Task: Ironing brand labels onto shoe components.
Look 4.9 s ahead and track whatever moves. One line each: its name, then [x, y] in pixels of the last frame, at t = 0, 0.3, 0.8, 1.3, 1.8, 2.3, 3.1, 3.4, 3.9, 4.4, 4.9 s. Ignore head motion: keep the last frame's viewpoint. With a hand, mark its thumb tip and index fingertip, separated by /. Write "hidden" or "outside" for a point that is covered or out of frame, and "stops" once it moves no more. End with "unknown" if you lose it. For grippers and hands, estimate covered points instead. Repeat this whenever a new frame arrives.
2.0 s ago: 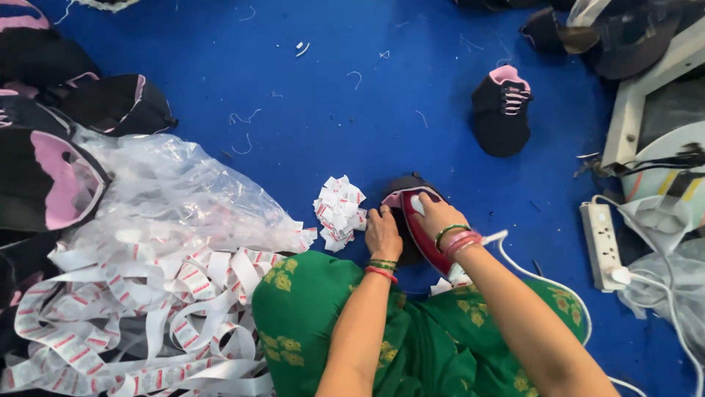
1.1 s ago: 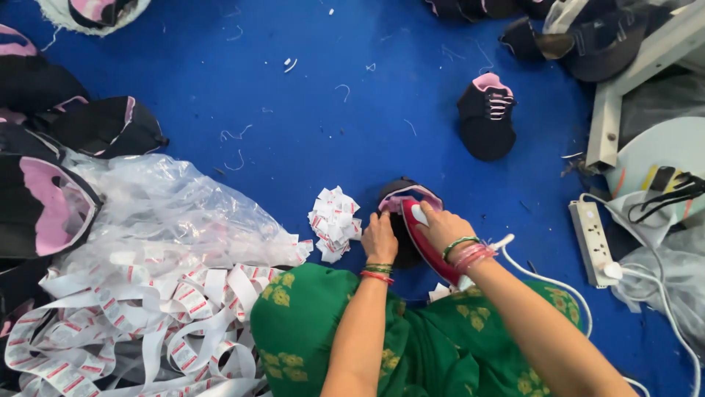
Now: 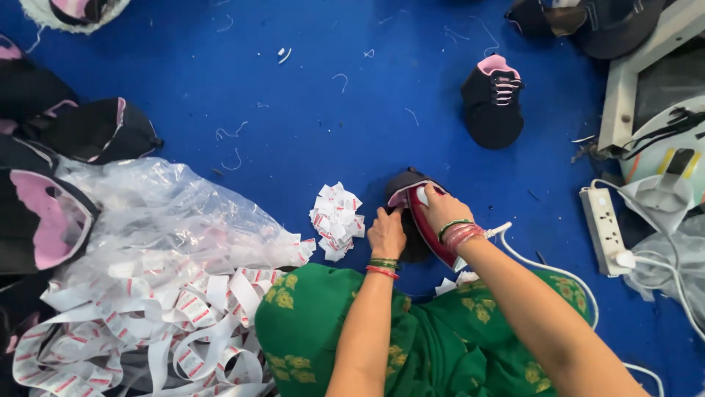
red and white electric iron: [434, 226] [443, 227] [427, 225] [431, 232] [449, 236] [424, 226] [416, 223] [427, 240] [441, 230] [437, 222] [494, 219]
left hand: [394, 226]/[399, 204] [394, 225]/[398, 202] [393, 220]/[395, 208] [394, 223]/[396, 207] [389, 219]/[386, 203] [385, 224]/[386, 200] [384, 220]/[388, 203] [387, 222]/[387, 202] [381, 221]/[390, 200] [382, 221]/[391, 202] [378, 214]/[381, 193]
right hand: [420, 205]/[427, 185] [429, 213]/[433, 192] [411, 209]/[419, 188] [415, 217]/[420, 200] [429, 216]/[437, 200] [412, 205]/[422, 185] [407, 202]/[415, 186] [413, 227]/[419, 210] [429, 208]/[437, 192] [411, 203]/[417, 187] [495, 196]/[497, 194]

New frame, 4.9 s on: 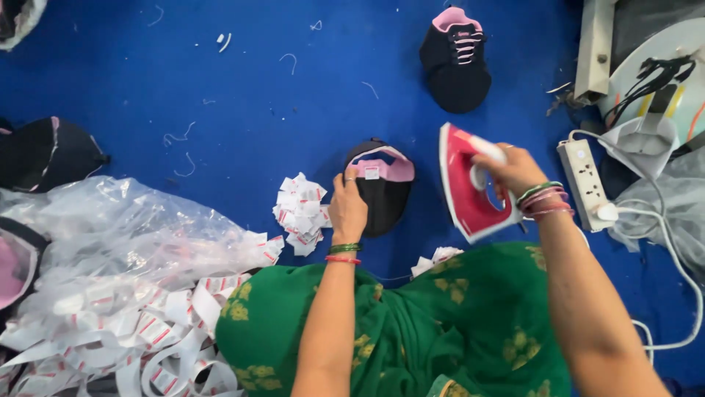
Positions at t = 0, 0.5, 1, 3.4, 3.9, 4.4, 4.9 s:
red and white electric iron: [476, 183] [483, 158] stops
black shoe upper with pink lining: hidden hidden hidden hidden [397, 199] [383, 184] [376, 189]
right hand: [474, 160]/[477, 156] [508, 144]/[509, 151] [382, 182]/[382, 167] [411, 255]/[408, 245] [415, 206]/[404, 201] [395, 206]/[389, 204] [396, 218]/[402, 229]

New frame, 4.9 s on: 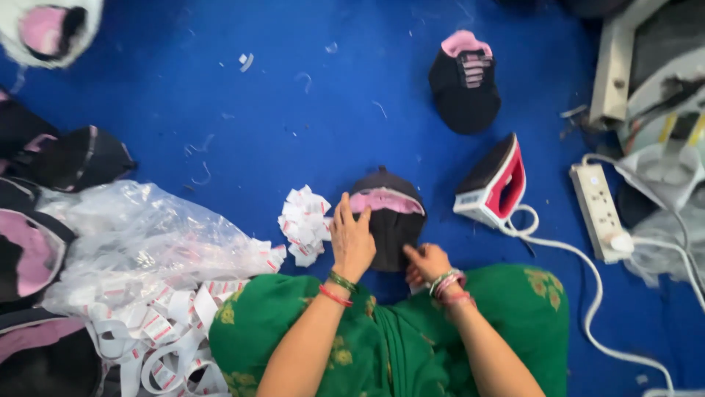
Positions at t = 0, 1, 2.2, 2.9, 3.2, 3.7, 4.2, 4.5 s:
small white brand label: hidden hidden hidden [403, 232] [387, 214] [389, 209] [388, 205] [391, 203]
left hand: [367, 233]/[367, 205] [388, 248]/[390, 219] [385, 250]/[389, 223] [401, 233]/[401, 231] [377, 209]/[378, 207] [383, 205]/[380, 203] [380, 235]/[384, 203] [386, 243]/[386, 203]
right hand: [406, 248]/[412, 260] [428, 273]/[426, 266] [443, 259]/[436, 252] [418, 239]/[416, 233] [392, 246]/[400, 209] [392, 254]/[399, 204] [392, 250]/[393, 203] [395, 247]/[395, 202]

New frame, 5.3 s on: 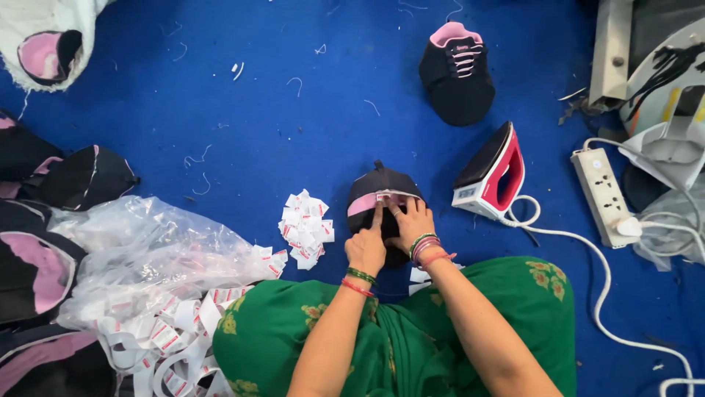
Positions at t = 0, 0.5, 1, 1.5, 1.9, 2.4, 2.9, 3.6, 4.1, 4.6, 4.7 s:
red and white electric iron: [492, 174] [492, 174] [492, 174] [492, 174] [492, 174] [492, 174] [492, 174] [482, 172] [485, 169] [458, 250] [444, 248]
left hand: [382, 241]/[377, 199] [379, 238]/[377, 201] [377, 240]/[376, 204] [376, 239]/[376, 204] [376, 236]/[378, 205] [380, 214]/[378, 205] [378, 212]/[377, 206] [370, 229]/[376, 203] [376, 225]/[384, 200] [382, 228]/[389, 203] [382, 228]/[390, 203]
right hand: [390, 243]/[386, 197] [390, 243]/[386, 197] [395, 219]/[390, 198] [388, 213]/[387, 207] [388, 209]/[385, 202] [389, 209]/[388, 201] [388, 210]/[389, 201] [491, 168]/[497, 164] [498, 162]/[516, 151] [435, 237]/[440, 209] [419, 238]/[424, 211]

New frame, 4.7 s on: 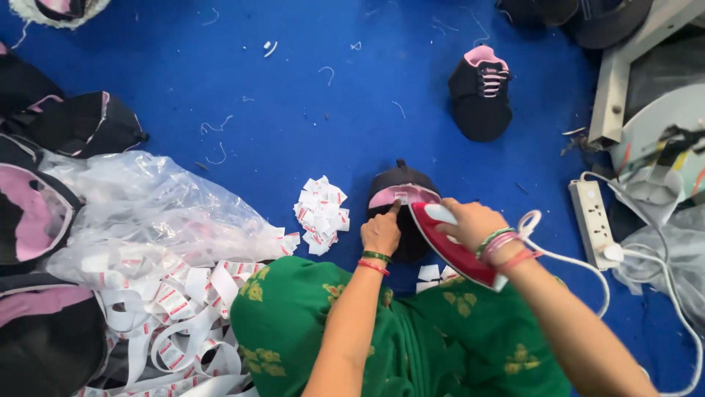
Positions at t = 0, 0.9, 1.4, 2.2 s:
red and white electric iron: [457, 243] [445, 221] [456, 219] [437, 220]
left hand: [388, 222]/[398, 199] [389, 222]/[397, 199] [388, 222]/[380, 214] [381, 220]/[384, 198]
right hand: [438, 231]/[442, 206] [423, 215]/[431, 193] [431, 210]/[433, 190] [411, 216]/[418, 200]

